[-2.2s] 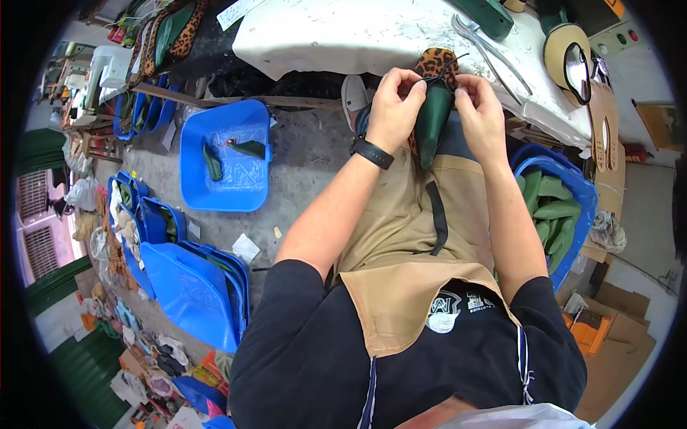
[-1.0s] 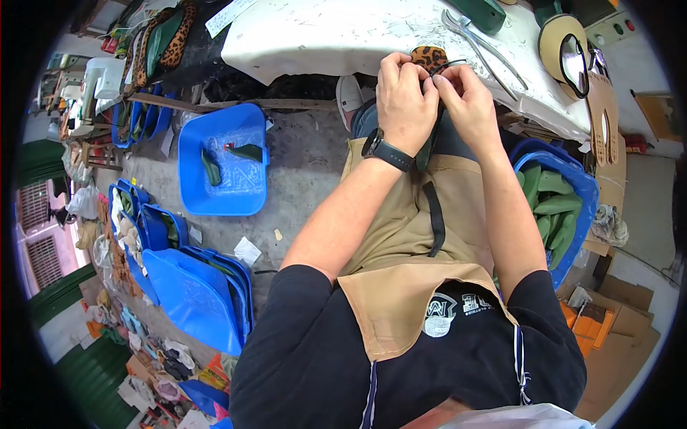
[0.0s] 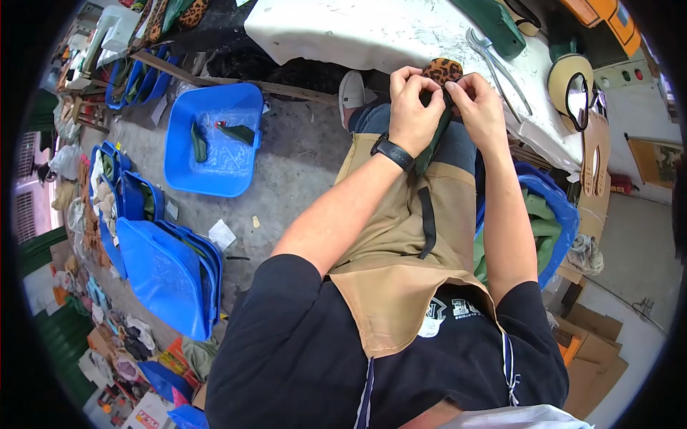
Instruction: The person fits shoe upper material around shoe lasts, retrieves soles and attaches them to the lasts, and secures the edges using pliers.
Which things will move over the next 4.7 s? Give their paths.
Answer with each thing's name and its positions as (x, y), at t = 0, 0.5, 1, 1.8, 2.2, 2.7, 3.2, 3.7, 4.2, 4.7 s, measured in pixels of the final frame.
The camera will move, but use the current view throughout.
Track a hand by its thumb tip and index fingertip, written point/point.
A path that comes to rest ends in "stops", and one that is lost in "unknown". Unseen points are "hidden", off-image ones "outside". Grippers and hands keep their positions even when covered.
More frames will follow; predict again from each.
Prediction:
left hand: (439, 97)/(434, 93) (438, 97)/(434, 91) (432, 94)/(427, 91) (436, 92)/(429, 91) (419, 94)/(419, 92) (417, 91)/(417, 91) (413, 86)/(414, 92) (416, 87)/(414, 93) (423, 98)/(419, 100) (424, 97)/(419, 100)
right hand: (452, 88)/(456, 95) (452, 87)/(456, 94) (455, 88)/(456, 93) (448, 86)/(447, 95) (449, 94)/(448, 100) (450, 102)/(448, 108) (456, 101)/(451, 102) (457, 101)/(452, 103) (441, 89)/(457, 86) (460, 87)/(454, 90)

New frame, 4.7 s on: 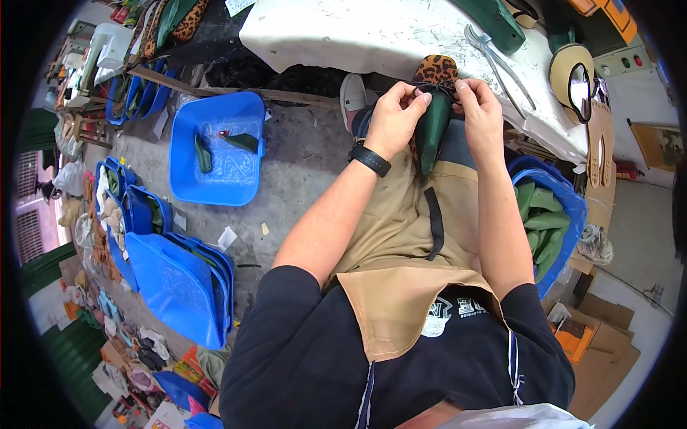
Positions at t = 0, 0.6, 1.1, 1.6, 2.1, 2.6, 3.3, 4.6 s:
left hand: (426, 99)/(422, 102) (427, 95)/(422, 95) (437, 92)/(422, 83) (425, 93)/(418, 92) (426, 76)/(423, 82) (431, 74)/(424, 79) (433, 91)/(422, 93) (431, 89)/(426, 92)
right hand: (462, 86)/(456, 89) (461, 91)/(458, 93) (450, 97)/(453, 93) (452, 93)/(454, 93) (458, 81)/(459, 84) (454, 85)/(455, 84) (451, 90)/(454, 86) (466, 87)/(464, 86)

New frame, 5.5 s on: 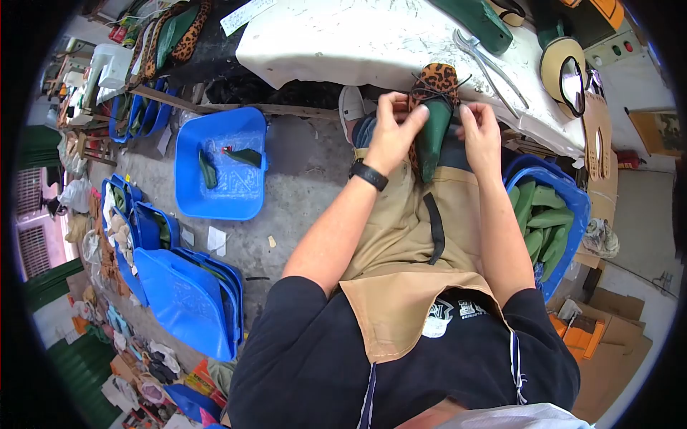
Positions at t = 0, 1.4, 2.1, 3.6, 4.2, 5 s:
stack of beige-lined shoe uppers: (564, 75) (564, 75) (564, 75) (579, 58) (604, 160) (603, 115)
left hand: (422, 115)/(406, 98) (403, 24)/(404, 16) (402, 28)/(404, 19) (615, 97)/(614, 80) (616, 176)/(614, 164) (617, 91)/(616, 92)

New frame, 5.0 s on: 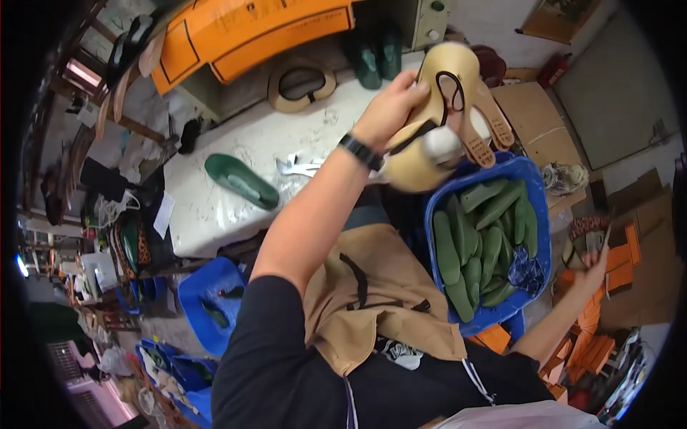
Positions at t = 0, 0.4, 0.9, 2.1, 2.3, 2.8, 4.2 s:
dark green shoe last: (242, 181) (242, 181) (242, 181) (242, 181) (242, 181) (258, 193) (243, 183)
leopard-print shoe upper with beige lining: (586, 241) (439, 150) (261, 130) (254, 195) stops
stack of beige-lined shoe uppers: (435, 116) (405, 66) stops
left hand: (422, 81)/(429, 79) (381, 88)/(380, 72) (182, 150)/(194, 138) (225, 164)/(238, 160) (232, 166)/(238, 162) (231, 158)/(236, 153) (229, 158)/(238, 158)
right hand: (605, 243)/(599, 242) (503, 160)/(481, 158) (330, 104)/(330, 85) (297, 215)/(284, 217) (295, 216)/(282, 218) (275, 226)/(266, 219) (255, 225)/(246, 219)

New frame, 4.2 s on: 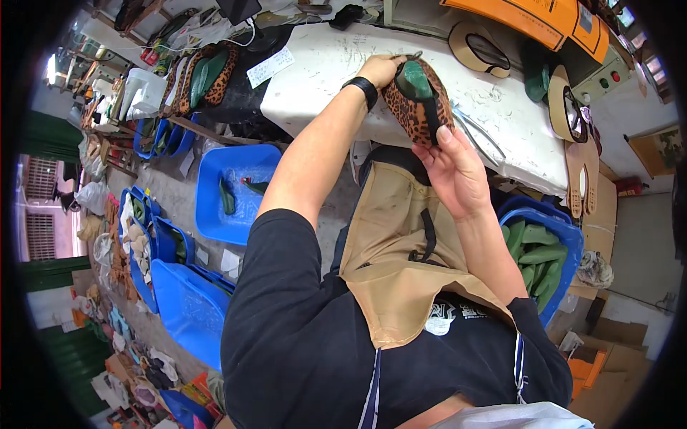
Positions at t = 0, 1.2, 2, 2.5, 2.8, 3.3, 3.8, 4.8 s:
dark green shoe last: (415, 88) (434, 214) (432, 87) (437, 67) (445, 66) (465, 64) (444, 381) (416, 212)
leopard-print shoe upper with beige lining: (419, 103) (438, 196) (435, 104) (435, 64) (443, 64) (461, 63) (483, 388) (417, 210)
left hand: (401, 59)/(404, 65) (457, 153)/(450, 158) (415, 35)/(418, 44) outside unknown
right hand: (449, 130)/(429, 119) (467, 159)/(465, 159) (472, 137)/(452, 117) (469, 135)/(455, 121) unknown

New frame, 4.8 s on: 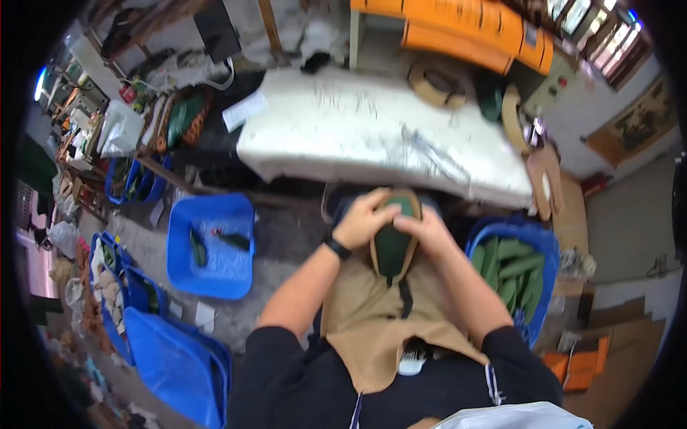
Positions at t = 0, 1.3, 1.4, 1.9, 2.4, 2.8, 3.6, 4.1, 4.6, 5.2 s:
dark green shoe last: (394, 238) (391, 221) (390, 223) (394, 229) (384, 234) (382, 235) (385, 230) (391, 228) stops
leopard-print shoe upper with beige lining: (395, 236) (398, 220) (396, 223) (398, 230) (385, 237) (384, 237) (387, 232) (392, 230) stops
brown insole with printed lettering: hidden outside (447, 32) (485, 122) (400, 229) (396, 235) (395, 234) stops
metal lasting pliers: (432, 156) (432, 156) (432, 156) (432, 156) (432, 156) (432, 156) (432, 156) (432, 156) (432, 156) (445, 180)
left hand: (395, 210)/(396, 195) (393, 199)/(392, 198) (393, 201)/(392, 201) (396, 199)/(398, 194) (395, 199)/(399, 193) (394, 200)/(398, 195) (394, 192)/(398, 197) (385, 176)/(395, 195) (395, 200)/(399, 197) (396, 202)/(400, 198)
right hand: (400, 223)/(396, 211) outside (478, 6)/outside (489, 133)/(489, 118) (413, 232)/(405, 215) (410, 239)/(402, 224) (405, 241)/(401, 230) (405, 234)/(412, 243) (419, 205)/(425, 204) (441, 193)/(443, 191)

